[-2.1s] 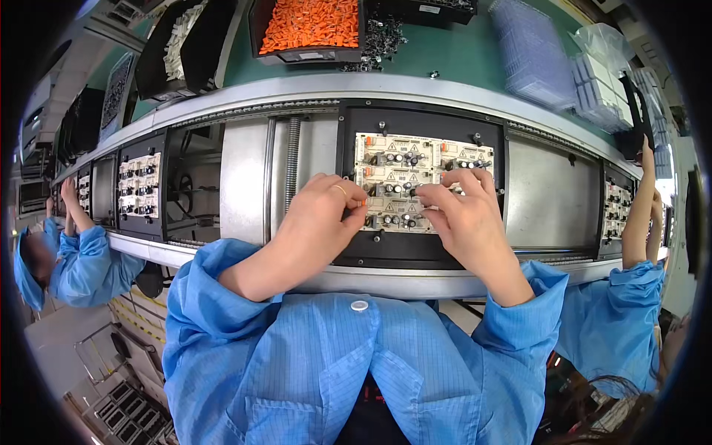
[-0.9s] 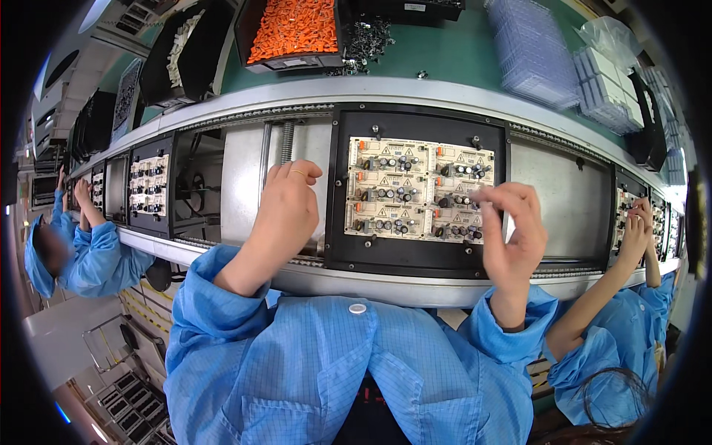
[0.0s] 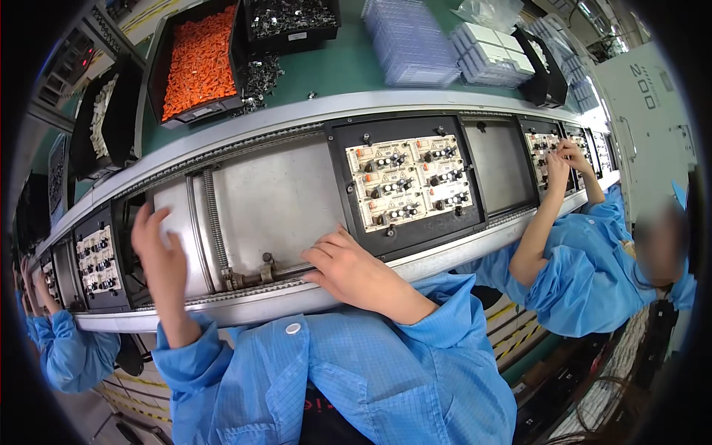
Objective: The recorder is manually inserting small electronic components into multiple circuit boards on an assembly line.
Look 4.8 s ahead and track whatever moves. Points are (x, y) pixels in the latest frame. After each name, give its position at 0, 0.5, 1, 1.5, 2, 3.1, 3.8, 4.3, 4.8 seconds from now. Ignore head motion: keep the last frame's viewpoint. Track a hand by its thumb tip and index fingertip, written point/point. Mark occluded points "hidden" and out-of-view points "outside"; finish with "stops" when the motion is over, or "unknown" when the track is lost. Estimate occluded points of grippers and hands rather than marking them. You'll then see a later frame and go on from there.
black pallet with circuit boards: (99, 261) (98, 257) (107, 260) (167, 241) (225, 260) (271, 242) stops
small orange component: hidden hidden hidden hidden hidden hidden (172, 198) (211, 196) (260, 194)
left hand: (165, 237)/(164, 209) (132, 291)/(132, 283) (144, 297)/(150, 290) (225, 275)/(237, 270) (315, 270)/(327, 261) (284, 60)/(292, 52) (160, 207)/(171, 192) (205, 203)/(211, 195) (257, 202)/(253, 196)
right hand: (310, 279)/(307, 256) (319, 259)/(318, 237) (333, 250)/(335, 229) (328, 88)/(319, 74) (359, 71)/(353, 62) (362, 172)/(353, 172) (327, 181)/(311, 170) (327, 175)/(314, 166) (333, 89)/(325, 79)

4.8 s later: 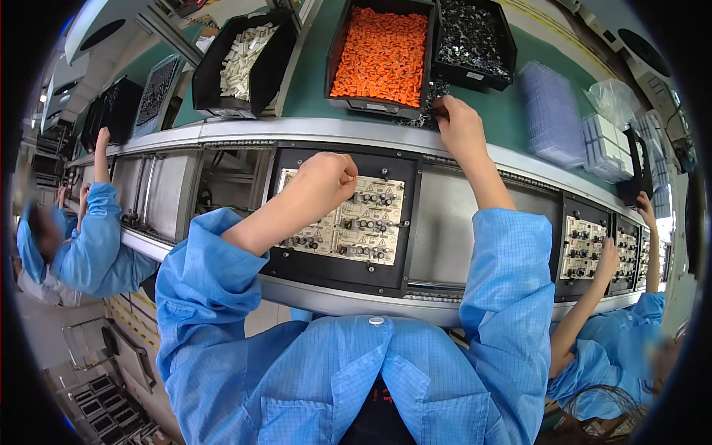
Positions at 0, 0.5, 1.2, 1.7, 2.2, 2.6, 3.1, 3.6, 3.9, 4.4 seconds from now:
small orange component: (355, 178) (348, 184) (369, 184) stops
small orange component: hidden hidden hidden (314, 168) (348, 199) (360, 208) (362, 207) (365, 209) (372, 210) (372, 210)
small black component: (436, 106) (445, 126) (410, 208) (403, 200) hidden hidden hidden hidden hidden hidden
small black component: hidden hidden hidden hidden hidden (436, 98) (440, 110) (442, 157) (424, 228) (400, 224)
left hand: (350, 183)/(349, 178) (341, 189)/(341, 184) (294, 156)/(295, 137) (310, 167)/(312, 162) (341, 205)/(339, 201) (353, 215)/(352, 208) (356, 211)/(355, 208) (352, 218)/(355, 212) (364, 167)/(359, 158) (360, 66)/(357, 64)
right hand: (444, 116)/(440, 105) (452, 130)/(447, 120) (419, 214)/(414, 208) (417, 213)/(409, 198) (451, 137)/(449, 122) (441, 108)/(439, 95) (445, 113)/(443, 105) (449, 160)/(450, 150) (435, 235)/(432, 224) (417, 242)/(406, 226)

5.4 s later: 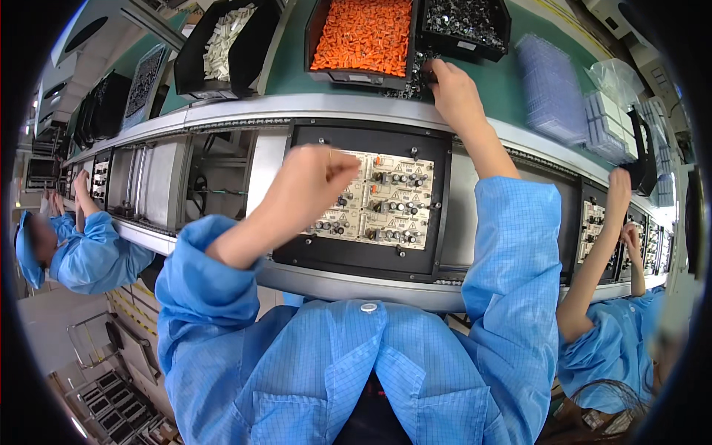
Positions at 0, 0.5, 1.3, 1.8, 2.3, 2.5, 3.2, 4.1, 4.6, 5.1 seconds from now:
small orange component: (359, 166) (373, 213) (412, 223) stops
small orange component: hidden hidden hidden hidden (303, 88) (290, 118) (327, 154) (346, 148) (350, 155) (350, 155)
small black component: (429, 69) (441, 82) (430, 179) (428, 191) (391, 143) (391, 145) hidden hidden hidden hidden
small black component: hidden hidden hidden hidden hidden hidden (444, 86) (456, 155) (388, 179) (395, 177)
left hand: (352, 171)/(354, 165) (368, 219)/(370, 211) (362, 110)/(351, 106) (384, 49)/(384, 41) (340, 85)/(337, 76) (318, 113)/(319, 107) (337, 159)/(338, 153) (342, 160)/(341, 156) (368, 36)/(364, 35) (377, 27)/(373, 25)
right hand: (438, 84)/(429, 68) (450, 85)/(442, 78) (441, 185)/(437, 178) (439, 194)/(431, 187) (414, 163)/(396, 140) (412, 161)/(393, 142) (451, 92)/(447, 78) (468, 158)/(466, 145) (413, 193)/(399, 179) (417, 188)/(402, 175)

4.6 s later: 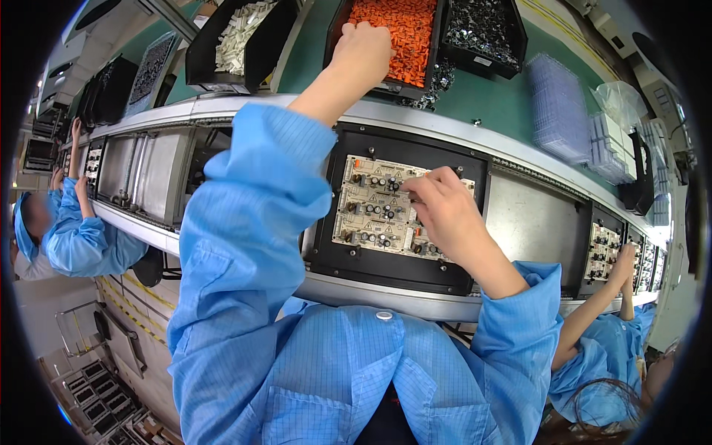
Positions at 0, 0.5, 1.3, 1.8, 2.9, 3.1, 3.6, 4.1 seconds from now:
small orange component: hidden hidden (371, 182) (373, 187) (386, 195) stops
small orange component: hidden hidden hidden hidden hidden hidden (389, 60) (378, 203)
small black component: hidden hidden (451, 101) (465, 112) (432, 201) (429, 207) (422, 222) (428, 225)
left hand: (385, 43)/(380, 40) (394, 34)/(390, 32) (360, 192)/(359, 186) (360, 194)/(358, 190) (379, 39)/(369, 33) (382, 34)/(378, 33) (385, 59)/(384, 55) (373, 211)/(373, 201)
right hand: (422, 202)/(411, 188) (425, 197)/(413, 184) (454, 109)/(452, 97) (471, 119)/(467, 105) (438, 205)/(435, 195) (438, 213)/(433, 204) (432, 232)/(429, 222) (436, 229)/(436, 221)

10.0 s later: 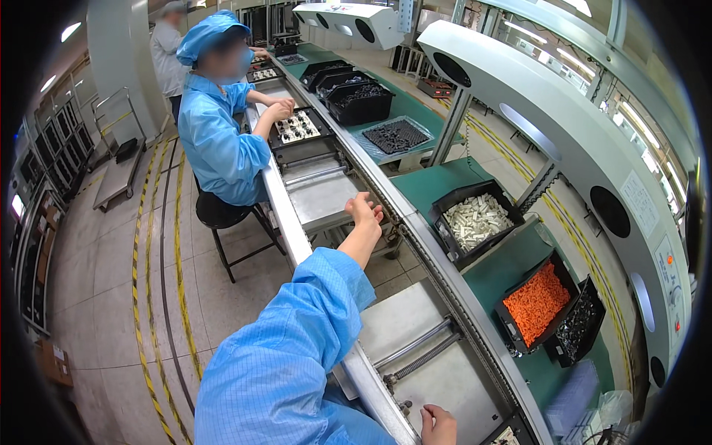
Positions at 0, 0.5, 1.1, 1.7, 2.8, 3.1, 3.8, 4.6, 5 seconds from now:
black pallet with circuit boards: (297, 127) (297, 127) (297, 127) (297, 127) (297, 127) (297, 127) (402, 294) (419, 341) (419, 341)
left hand: (362, 193)/(357, 199) (410, 283)/(394, 281) (416, 279)/(403, 273) (413, 278)/(401, 272) (348, 233)/(334, 219) (359, 261)/(345, 249) (414, 375)/(394, 362) (471, 297)/(466, 296) (480, 216)/(484, 203)
right hand: (427, 410)/(428, 405) (423, 416)/(425, 410) (427, 415)/(429, 408) (425, 415)/(427, 408) (425, 412)/(430, 405) (423, 407)/(429, 400) (435, 410)/(437, 403) (564, 320)/(567, 314) (569, 322)/(570, 317)

